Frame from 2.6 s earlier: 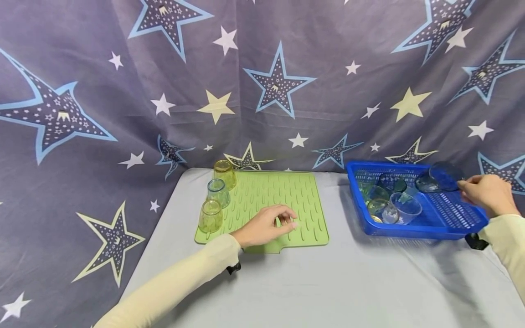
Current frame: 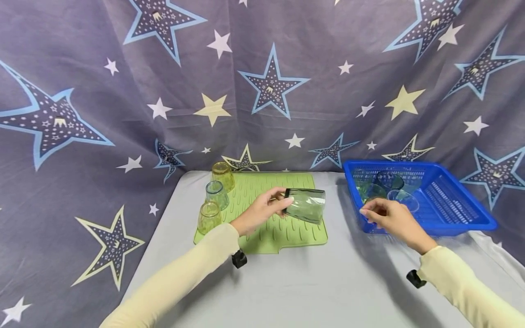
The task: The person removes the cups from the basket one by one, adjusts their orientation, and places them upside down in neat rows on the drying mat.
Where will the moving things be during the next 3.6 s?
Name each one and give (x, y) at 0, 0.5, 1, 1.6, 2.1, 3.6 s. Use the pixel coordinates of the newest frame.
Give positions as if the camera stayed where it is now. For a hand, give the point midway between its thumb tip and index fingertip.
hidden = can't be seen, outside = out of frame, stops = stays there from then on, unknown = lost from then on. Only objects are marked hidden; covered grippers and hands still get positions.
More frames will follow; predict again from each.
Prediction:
dark smoky glass: (304, 205) (277, 193) (258, 177) (249, 176) stops
left hand: (284, 195) (262, 183) (248, 166) (244, 165) (244, 169) (254, 165)
right hand: (353, 212) (366, 218) stops

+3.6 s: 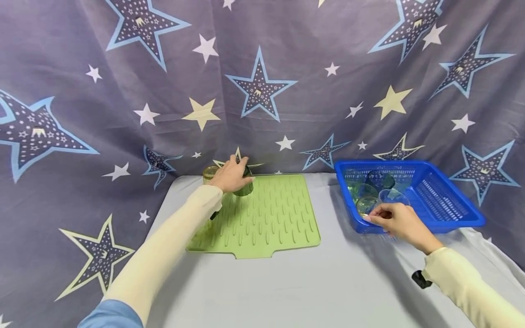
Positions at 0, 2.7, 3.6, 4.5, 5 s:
clear glass: (392, 200) (406, 198) (360, 189) (317, 214) (305, 212)
left hand: (245, 168) (289, 229) (283, 216) (301, 208) (291, 200)
right hand: (359, 217) (417, 201) (375, 194) (331, 216) (332, 214)

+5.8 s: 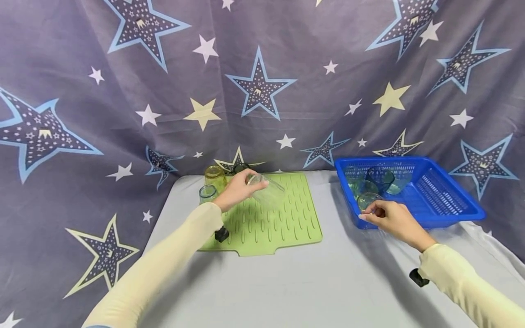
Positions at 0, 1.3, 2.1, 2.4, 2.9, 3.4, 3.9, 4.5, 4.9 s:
clear glass: (267, 191) (239, 196) stops
amber glass: (371, 208) (371, 208) (371, 208) (371, 208) (371, 208) (371, 208) (373, 208) (389, 206) (392, 198)
left hand: (258, 178) (236, 181) (239, 180) (240, 177) (265, 196) (304, 235) (305, 239) (301, 237) (297, 235)
right hand: (355, 215) (356, 215) (355, 214) (355, 212) (363, 200) unknown

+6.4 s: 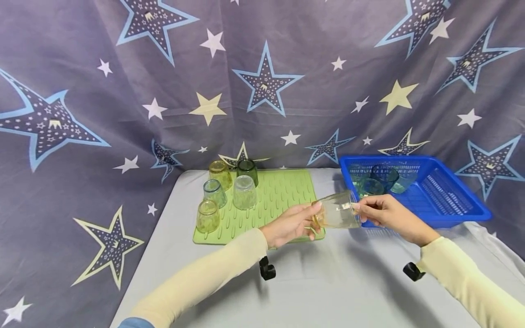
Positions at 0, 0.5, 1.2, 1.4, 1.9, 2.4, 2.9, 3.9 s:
amber glass: (336, 211) (319, 212) (273, 205) (261, 209) (244, 215) stops
left hand: (317, 209) (301, 203) (265, 195) (257, 198) (241, 202) (236, 205) (241, 204) (242, 198)
right hand: (350, 211) (360, 211) stops

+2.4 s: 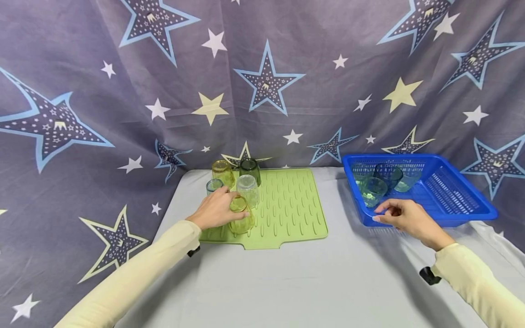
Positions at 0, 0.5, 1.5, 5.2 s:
left hand: (238, 204) (243, 203) (244, 198) (314, 242)

